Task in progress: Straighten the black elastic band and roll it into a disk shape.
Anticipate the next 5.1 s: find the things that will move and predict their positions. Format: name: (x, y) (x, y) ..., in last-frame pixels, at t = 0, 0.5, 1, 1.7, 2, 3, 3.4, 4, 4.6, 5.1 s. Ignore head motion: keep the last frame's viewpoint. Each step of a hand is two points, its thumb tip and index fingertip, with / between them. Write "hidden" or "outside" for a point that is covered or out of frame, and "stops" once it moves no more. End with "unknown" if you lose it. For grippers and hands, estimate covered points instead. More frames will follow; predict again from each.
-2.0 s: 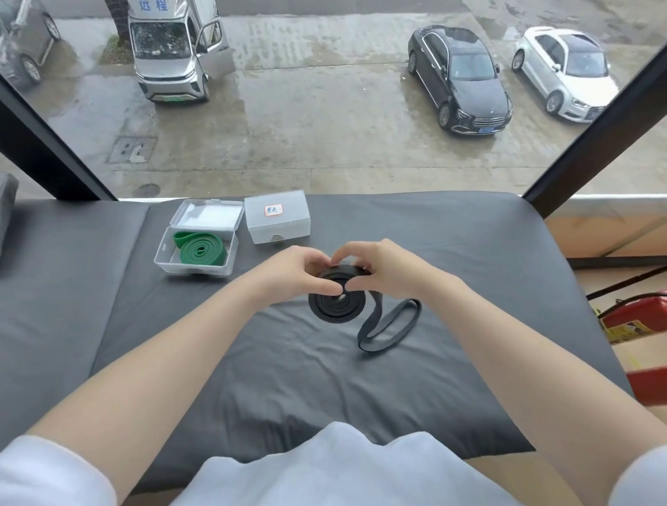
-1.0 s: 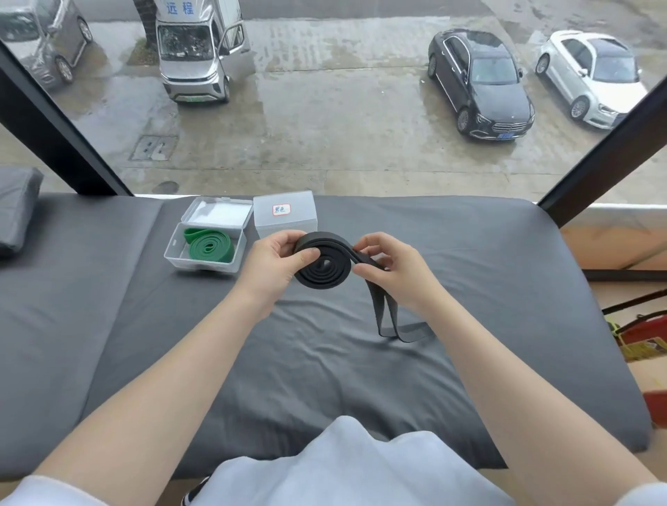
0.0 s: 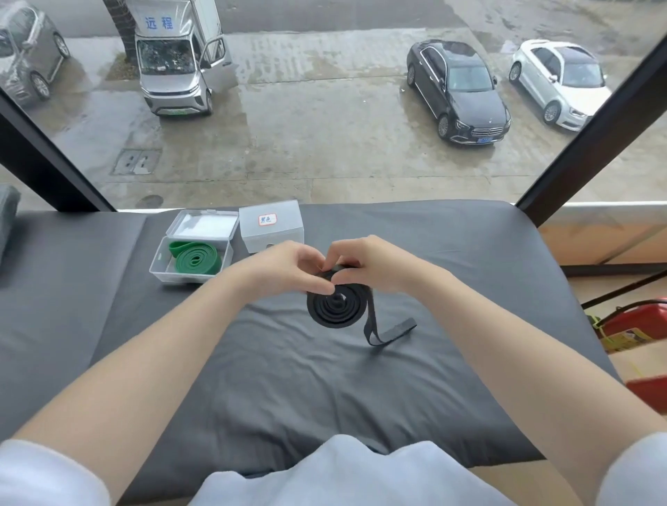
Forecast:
black elastic band: (338, 300) (325, 273) (316, 263) (321, 278) (322, 268) (328, 263) (326, 252) (332, 249) (323, 275) (321, 252)
left hand: (335, 292)/(335, 277) (313, 266)/(320, 250) (306, 252)/(306, 241) (326, 277)/(324, 270) (322, 267)/(327, 256) (331, 261)/(320, 240) (318, 245)/(306, 233) (320, 245)/(323, 232) (328, 263)/(328, 254) (310, 239)/(314, 230)
right hand: (334, 277)/(328, 272) (347, 269)/(346, 249) (339, 251)/(335, 241) (325, 262)/(314, 246) (324, 266)/(320, 239) (339, 254)/(328, 226) (341, 249)/(342, 227) (351, 246)/(348, 226) (335, 263)/(334, 230) (340, 246)/(334, 225)

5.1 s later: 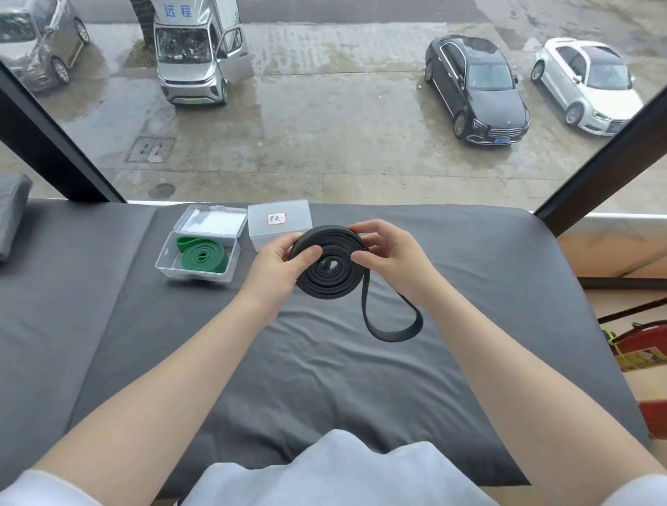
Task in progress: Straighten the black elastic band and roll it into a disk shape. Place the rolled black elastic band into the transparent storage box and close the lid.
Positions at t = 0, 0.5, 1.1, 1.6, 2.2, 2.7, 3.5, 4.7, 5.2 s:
black elastic band: (330, 263) (335, 284) (332, 274) (335, 285) (334, 273) (330, 268) (273, 282) (252, 263) (255, 252)
left hand: (320, 248)/(323, 239) (334, 268)/(340, 258) (325, 267)/(326, 259) (327, 274)/(331, 262) (320, 271)/(316, 267) (322, 273)/(316, 267) (270, 250)/(268, 254) (254, 249)/(258, 235) (251, 235)/(257, 226)
right hand: (351, 257)/(346, 235) (348, 262)/(347, 239) (352, 267)/(359, 251) (355, 280)/(343, 253) (344, 290)/(360, 246) (325, 300)/(355, 230) (286, 310)/(286, 251) (287, 233)/(283, 219) (277, 190)/(282, 194)

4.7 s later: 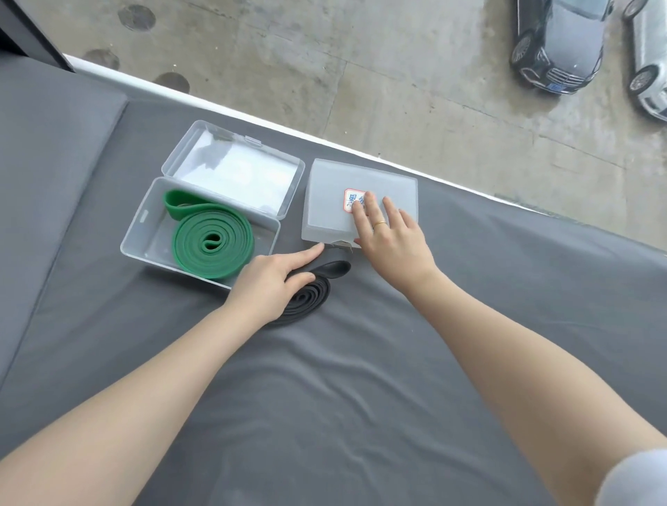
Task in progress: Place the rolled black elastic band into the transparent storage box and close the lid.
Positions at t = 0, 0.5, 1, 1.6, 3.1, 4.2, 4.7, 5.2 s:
black elastic band: (307, 295) (326, 291) (341, 288) (338, 302) (354, 284) (353, 280) (350, 287) (350, 287)
frosted transparent storage box with label: (357, 203) (369, 240) (373, 249) (367, 255) (372, 252) stops
left hand: (315, 268)/(325, 238) (322, 252)/(336, 236) (346, 245)/(361, 235) (339, 263)/(355, 254) (334, 300)/(342, 253) (319, 295)/(330, 280) (318, 304)/(322, 286) (323, 302)/(328, 273)
right hand: (364, 230)/(364, 203) (400, 176)/(399, 178) (401, 216)/(382, 206) (391, 237)/(398, 216) (338, 315)/(366, 265) (344, 306)/(352, 288) (354, 299)/(372, 288) (347, 303)/(379, 287)

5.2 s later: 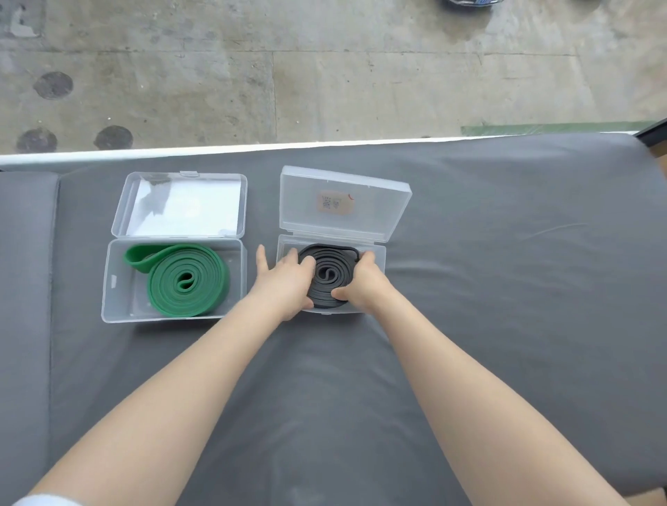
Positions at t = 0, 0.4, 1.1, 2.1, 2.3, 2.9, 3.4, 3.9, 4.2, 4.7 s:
black elastic band: (329, 274) (329, 281) (325, 273) (325, 272) (327, 273) (336, 298) hidden hidden hidden hidden
frosted transparent storage box with label: (336, 240) (336, 253) (333, 235) (333, 235) (333, 235) (337, 269) (336, 255) (337, 247) (337, 244) (337, 232)
left hand: (310, 297)/(306, 269) (304, 303)/(311, 247) (306, 295)/(303, 243) (318, 293)/(307, 245) (323, 296)/(307, 251) (290, 237)/(284, 226) (297, 284)/(286, 263) (292, 278)/(285, 256) (294, 277)/(288, 259) (302, 273)/(314, 268)
right hand: (333, 290)/(358, 264) (327, 301)/(350, 265) (318, 299)/(345, 247) (333, 299)/(334, 258) (332, 296)/(338, 269) (370, 265)/(370, 257) (376, 273)/(375, 243) (363, 266)/(377, 248) (349, 266)/(340, 270) (355, 255)/(348, 262)

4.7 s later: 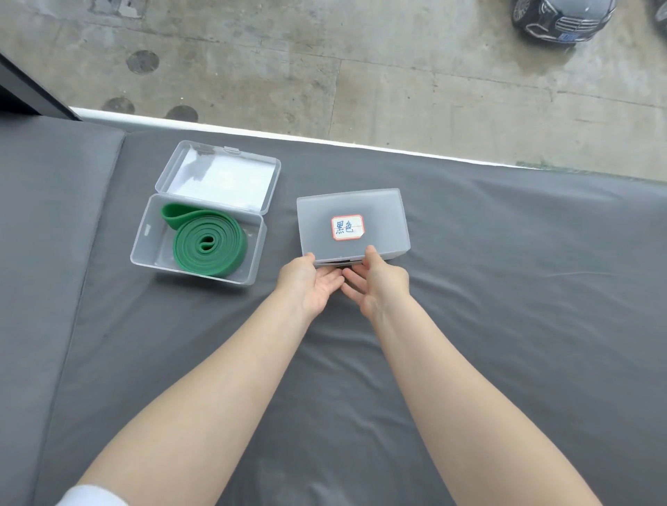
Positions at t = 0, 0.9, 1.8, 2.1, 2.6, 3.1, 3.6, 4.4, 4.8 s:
frosted transparent storage box with label: (352, 227) (355, 223) (368, 220) (365, 217) (364, 219) (366, 214) stops
clear storage box with patterned lid: (207, 213) (207, 213) (207, 213) (207, 213) (207, 213) (207, 213) (207, 213) (199, 233) (205, 236)
left hand: (311, 259)/(324, 257) (322, 236)/(328, 231) (319, 238)/(326, 228) (319, 243)/(324, 227) (319, 244)/(321, 229) (322, 237)/(314, 230) (204, 206)/(213, 185) (139, 226)/(158, 233) (160, 263)/(164, 254)
right hand: (364, 251)/(356, 257) (358, 240)/(359, 238) (362, 246)/(363, 240) (362, 245)/(362, 241) (362, 245)/(358, 244) (376, 238)/(377, 250) (257, 207)/(262, 201) (231, 240)/(263, 212) (235, 263)/(250, 257)

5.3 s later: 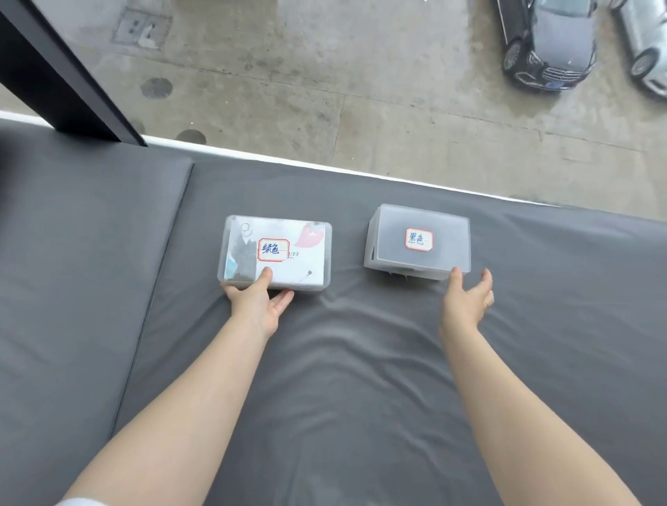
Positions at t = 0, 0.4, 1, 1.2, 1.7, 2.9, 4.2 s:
frosted transparent storage box with label: (419, 242) (402, 225) (404, 223) (420, 232) (425, 233) (433, 265) (431, 266)
clear storage box with patterned lid: (275, 254) (304, 216) stops
left hand: (274, 270)/(243, 269) (301, 243)/(296, 243) (360, 250)/(353, 234) (376, 253)/(377, 246) (407, 275)/(378, 232) (430, 266)/(400, 240) (400, 257)/(393, 239)
right hand: (456, 269)/(479, 270) (438, 246)/(440, 242) (406, 237)/(400, 246) (426, 246)/(423, 253) (440, 248)/(439, 256) (452, 255)/(448, 240) (457, 283)/(468, 265)

